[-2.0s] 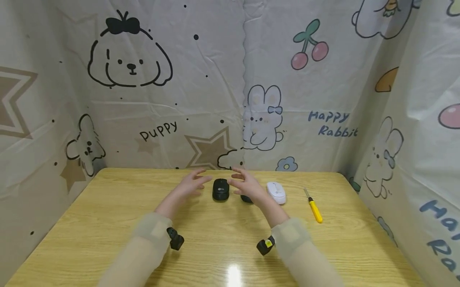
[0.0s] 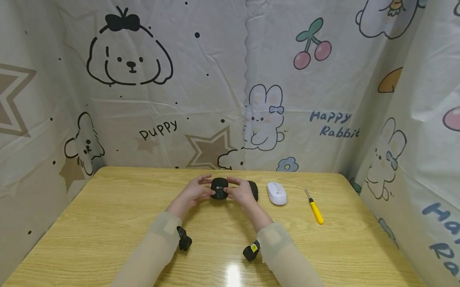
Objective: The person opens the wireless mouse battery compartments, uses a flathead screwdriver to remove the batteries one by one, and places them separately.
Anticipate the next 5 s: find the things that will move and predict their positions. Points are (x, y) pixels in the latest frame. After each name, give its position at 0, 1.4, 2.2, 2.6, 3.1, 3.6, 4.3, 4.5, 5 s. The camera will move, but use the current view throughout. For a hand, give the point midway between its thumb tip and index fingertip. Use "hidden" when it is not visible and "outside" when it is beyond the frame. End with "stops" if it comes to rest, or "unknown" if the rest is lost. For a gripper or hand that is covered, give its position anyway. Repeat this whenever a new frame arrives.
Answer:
black wireless mouse with white logo: (219, 188) (224, 183) (232, 196) (232, 211) (229, 218) (230, 217) (231, 216) (231, 216) (233, 211)
left hand: (213, 182) (218, 179) (224, 191) (223, 206) (220, 214) (221, 213) (223, 211) stops
right hand: (225, 182) (231, 179) (240, 191) (241, 205) (240, 214) stops

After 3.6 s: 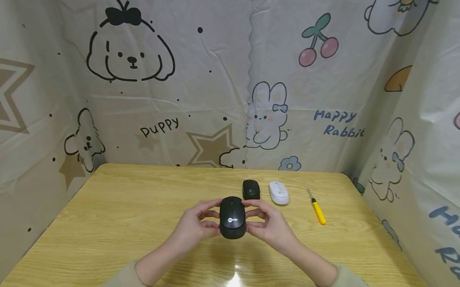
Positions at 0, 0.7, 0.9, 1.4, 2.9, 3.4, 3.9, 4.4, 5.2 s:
black wireless mouse with white logo: (232, 218) (233, 217) (233, 217) (235, 212) (234, 218) (235, 222) (234, 226) (231, 230) (227, 237)
black battery cover: hidden hidden hidden hidden (236, 201) (237, 205) (236, 209) (237, 212) (243, 235)
right hand: (241, 213) (242, 213) (242, 214) (243, 215) (243, 209) (244, 210) (242, 214) (243, 217) (239, 223)

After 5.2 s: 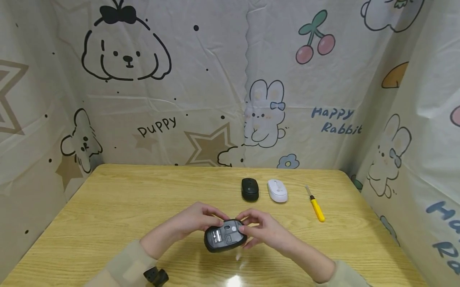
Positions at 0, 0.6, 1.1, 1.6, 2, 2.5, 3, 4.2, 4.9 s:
black wireless mouse with white logo: (226, 236) (230, 233) (235, 226) (233, 224) (233, 225) (233, 228) (234, 229) (232, 226) (232, 226)
black battery cover: (242, 234) (246, 234) (251, 229) (249, 227) (248, 229) (249, 222) (249, 225) (245, 230) (246, 231)
left hand: (226, 219) (229, 217) (231, 222) (232, 222) (232, 224) (233, 227) (234, 229) (230, 224) (231, 226)
right hand: (237, 222) (240, 221) (245, 216) (243, 214) (242, 215) (239, 220) (237, 223) (243, 216) (244, 220)

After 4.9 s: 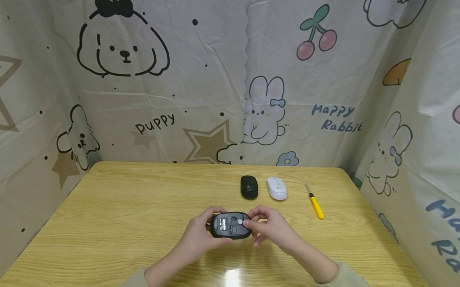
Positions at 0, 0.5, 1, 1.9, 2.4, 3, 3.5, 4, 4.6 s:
black wireless mouse with white logo: (231, 225) (233, 226) (233, 226) (228, 224) (221, 222) (216, 222) stops
black battery cover: (245, 230) (247, 230) (249, 222) (253, 219) (261, 215) (264, 212) (262, 208) stops
left hand: (230, 224) (231, 225) (232, 226) (227, 223) (219, 221) (214, 220) stops
right hand: (244, 219) (245, 220) (244, 221) (245, 215) (255, 210) (259, 206) stops

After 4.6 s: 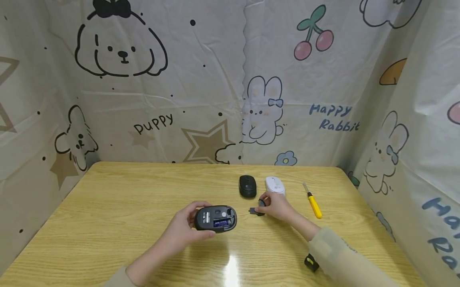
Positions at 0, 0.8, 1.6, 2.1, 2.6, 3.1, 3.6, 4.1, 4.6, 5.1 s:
right hand: (257, 203) (268, 196) (295, 190) (304, 194) (308, 198) (310, 200) (310, 200) (311, 200) stops

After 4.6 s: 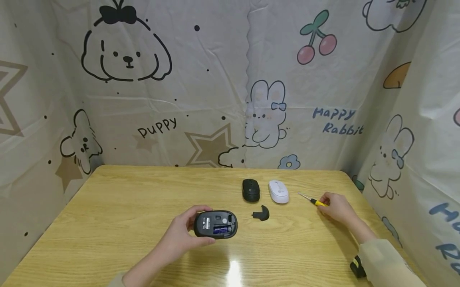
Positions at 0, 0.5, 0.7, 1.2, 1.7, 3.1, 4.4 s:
black wireless mouse with white logo: (216, 224) (216, 225) (215, 225) (215, 220) (215, 219) (217, 214) (218, 215)
yellow-handled flathead screwdriver: (318, 203) (319, 201) (319, 197) (322, 187) (318, 181) (288, 199) (268, 215)
left hand: (214, 223) (214, 223) (213, 224) (213, 219) (213, 217) (215, 213) (217, 214)
right hand: (316, 204) (317, 201) (318, 199) (320, 189) (316, 182) (286, 199) (265, 215)

